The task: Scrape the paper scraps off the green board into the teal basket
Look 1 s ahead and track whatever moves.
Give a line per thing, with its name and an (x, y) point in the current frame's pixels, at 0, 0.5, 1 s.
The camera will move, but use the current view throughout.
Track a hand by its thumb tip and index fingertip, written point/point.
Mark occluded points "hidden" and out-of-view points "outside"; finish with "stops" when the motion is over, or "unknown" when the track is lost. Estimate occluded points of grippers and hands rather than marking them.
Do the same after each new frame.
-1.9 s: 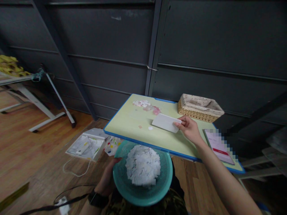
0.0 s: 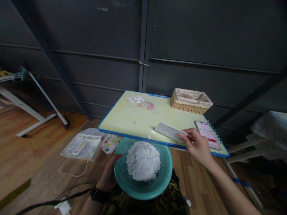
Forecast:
white scraper card: (170, 133) (166, 139) (163, 141)
white paper scrap: (153, 131) (148, 138) hidden
right hand: (181, 135)/(182, 135) (176, 141)/(177, 143) (174, 147)/(173, 147)

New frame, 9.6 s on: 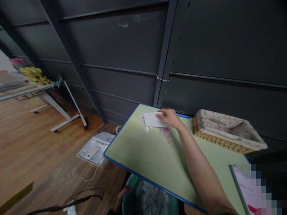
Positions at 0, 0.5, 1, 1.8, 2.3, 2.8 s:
white scraper card: (154, 120) (159, 122) (155, 123) (141, 165) (142, 172) (164, 150)
right hand: (158, 115)/(156, 116) (163, 117)/(162, 117) (161, 123)/(161, 123) (153, 173)/(147, 169) (152, 181)/(148, 178) (175, 154)/(173, 151)

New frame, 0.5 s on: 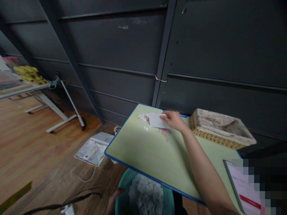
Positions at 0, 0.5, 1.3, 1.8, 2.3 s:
white scraper card: (158, 121) (154, 122) (142, 162) (142, 168) (163, 146)
right hand: (162, 116)/(161, 116) (160, 122)/(160, 122) (153, 169)/(147, 166) (153, 176)/(149, 173) (174, 150)/(172, 147)

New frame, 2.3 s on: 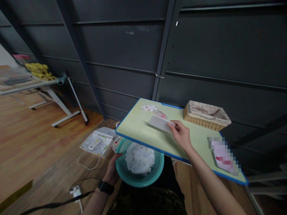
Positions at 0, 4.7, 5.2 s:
white scraper card: (161, 124) (145, 105) (147, 107)
teal plastic basket: (139, 161) hidden (143, 166)
right hand: (169, 125)/(168, 125) (149, 102)/(147, 101) (150, 102)/(148, 102)

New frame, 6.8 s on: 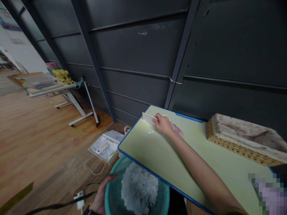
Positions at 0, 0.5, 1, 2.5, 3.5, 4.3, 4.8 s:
white scraper card: (150, 119) (147, 133) (152, 130) (158, 126) (160, 139) (145, 169) (154, 124)
teal plastic basket: (137, 189) (137, 190) (137, 191) (138, 191) (135, 190) (132, 192) (133, 191)
small bunch of paper scraps: (151, 132) (151, 132) (151, 132) (151, 132) (144, 136) hidden hidden
right hand: (155, 119)/(154, 119) (154, 137)/(152, 136) (157, 134)/(157, 135) (165, 127)/(164, 126) (165, 143)/(165, 145) (155, 172)/(149, 170) (160, 125)/(159, 123)

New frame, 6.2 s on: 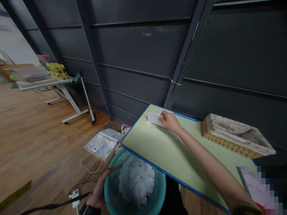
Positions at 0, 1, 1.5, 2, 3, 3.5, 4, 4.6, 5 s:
white scraper card: (156, 119) (158, 122) (151, 142) (156, 164) (155, 126) (171, 131) (167, 123) (166, 123) (168, 129)
teal plastic basket: (135, 182) (135, 182) (138, 185) (139, 187) stops
white paper scrap: (148, 122) (149, 124) (142, 142) hidden hidden hidden hidden hidden hidden
left hand: (117, 170)/(118, 172) (118, 170)/(119, 172) (120, 170)/(122, 170) (120, 170)/(123, 172) (121, 172)/(121, 173) stops
right hand: (161, 118)/(160, 117) (163, 120)/(162, 119) (159, 145)/(158, 146) (167, 171)/(160, 170) (159, 137)/(156, 133) (178, 140)/(176, 137) (174, 124)/(173, 122) (172, 122)/(171, 121) (172, 127)/(171, 126)

